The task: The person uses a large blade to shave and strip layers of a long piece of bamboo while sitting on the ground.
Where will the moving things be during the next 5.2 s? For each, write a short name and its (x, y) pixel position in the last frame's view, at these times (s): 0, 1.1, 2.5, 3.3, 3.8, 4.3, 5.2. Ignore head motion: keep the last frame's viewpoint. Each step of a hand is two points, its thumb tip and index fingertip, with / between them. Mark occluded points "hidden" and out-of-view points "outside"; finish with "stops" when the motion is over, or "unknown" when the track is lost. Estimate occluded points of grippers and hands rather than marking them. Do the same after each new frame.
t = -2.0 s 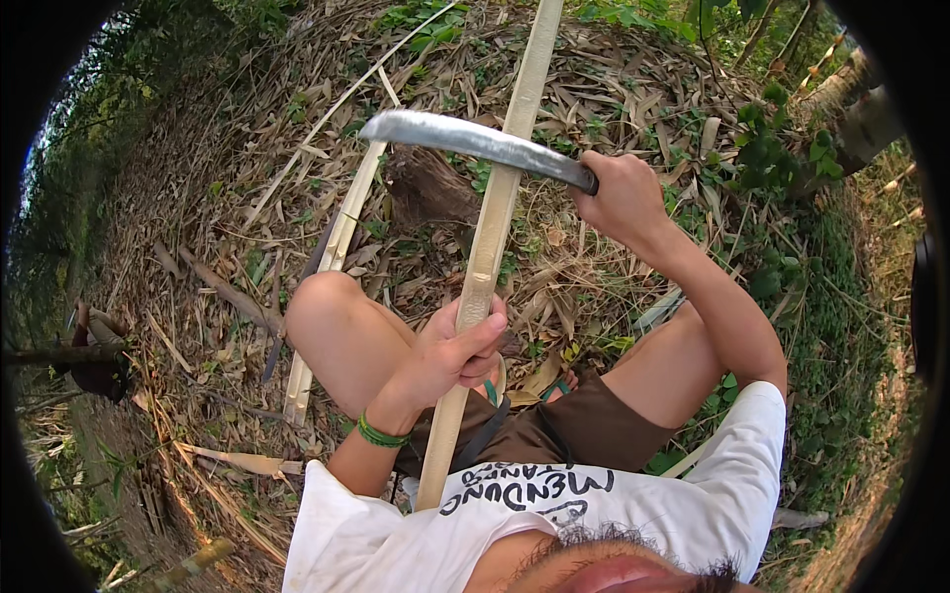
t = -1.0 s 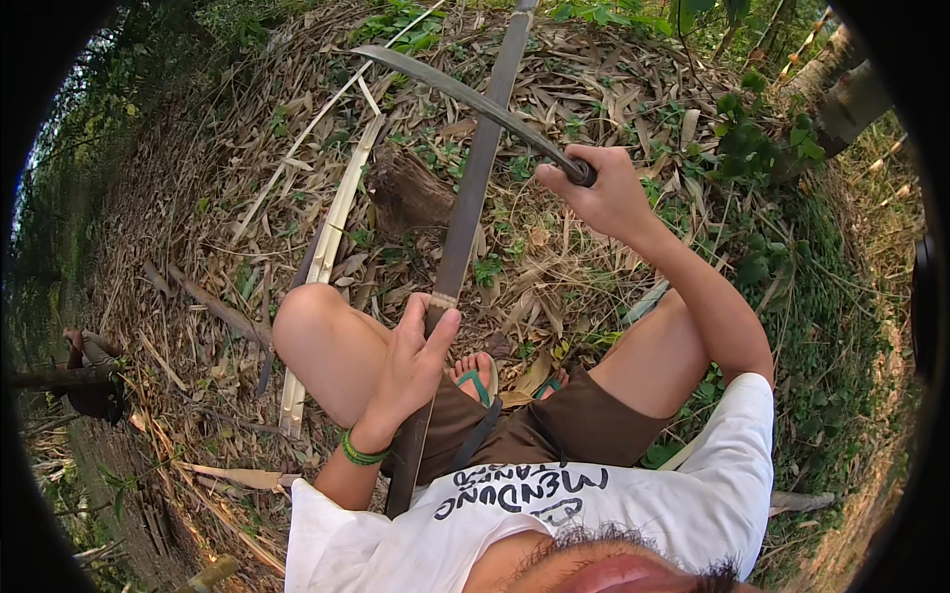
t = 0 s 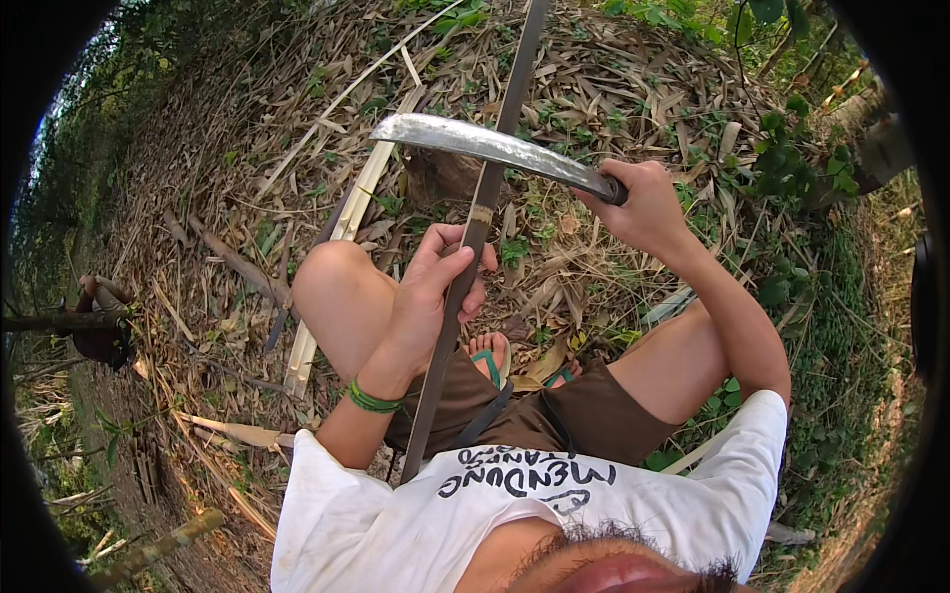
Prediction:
large steel machete: (505, 148) (519, 102) (481, 223) (503, 191) (514, 170) (535, 137) (621, 89)
long bamboo strip with dark outer skin: (478, 225) (505, 213) (524, 196) (514, 219) (532, 214) (531, 215) (537, 237)
left hand: (467, 248)/(471, 241) (513, 270)/(499, 234) (512, 276)/(514, 247) (511, 284)/(511, 251) (511, 300)/(513, 268) (495, 329)/(502, 292) (465, 384)/(472, 346)
right hand: (582, 190)/(598, 188) (587, 177)/(600, 172) (581, 224)/(596, 216) (596, 203)/(606, 196) (605, 192)/(612, 189) (620, 171)/(628, 171) (665, 151)/(670, 155)

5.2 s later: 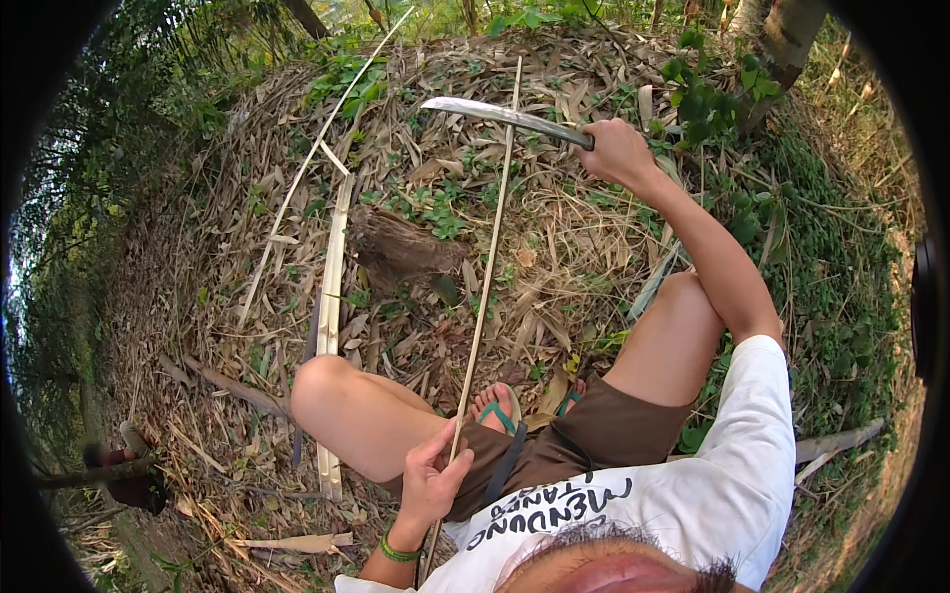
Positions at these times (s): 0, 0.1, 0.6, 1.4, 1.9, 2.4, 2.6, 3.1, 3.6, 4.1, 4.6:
large steel machete: (512, 117) (511, 127) (557, 98) (586, 77) (466, 127) (425, 300) (430, 345) (433, 183) (436, 271) (470, 156) (436, 197)
long bamboo strip with dark outer skin: (485, 294) (487, 298) (505, 319) (472, 303) (450, 308) (430, 324) (428, 311) (439, 304) (431, 301) (451, 302) (442, 304)
left hand: (469, 448)/(464, 413) (471, 454)/(465, 420) (469, 480)/(468, 449) (455, 468)/(469, 437) (456, 423)/(458, 391) (448, 389)/(438, 359) (446, 382)/(434, 352) (452, 407)/(433, 369) (449, 398)/(427, 360) (463, 415)/(449, 378) (454, 383)/(442, 346)
right hand: (575, 156)/(582, 158) (580, 158)/(588, 157) (603, 146)/(614, 145) (566, 120)/(579, 141) (517, 190)/(545, 193) (512, 287)/(518, 267) (512, 311)/(515, 289) (520, 215)/(536, 202) (523, 249)/(532, 232) (545, 189)/(562, 182) (517, 232)/(532, 220)

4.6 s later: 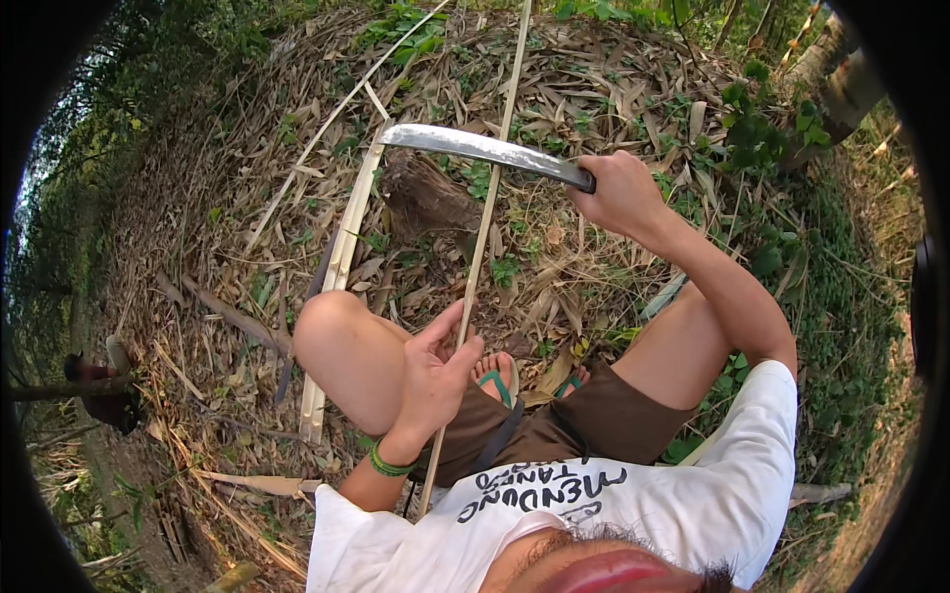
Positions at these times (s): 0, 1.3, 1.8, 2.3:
large steel machete: (493, 150) (533, 135) (612, 92) (585, 123)
long bamboo strip with dark outer skin: (479, 255) (497, 248) (525, 290) (523, 288)
left hand: (476, 338)/(470, 298) (466, 392)/(460, 353) (466, 429)/(466, 391) (460, 444)/(462, 407)
right hand: (566, 202)/(582, 194) (608, 170)/(623, 171) (647, 151)/(659, 152) (642, 165)/(654, 166)

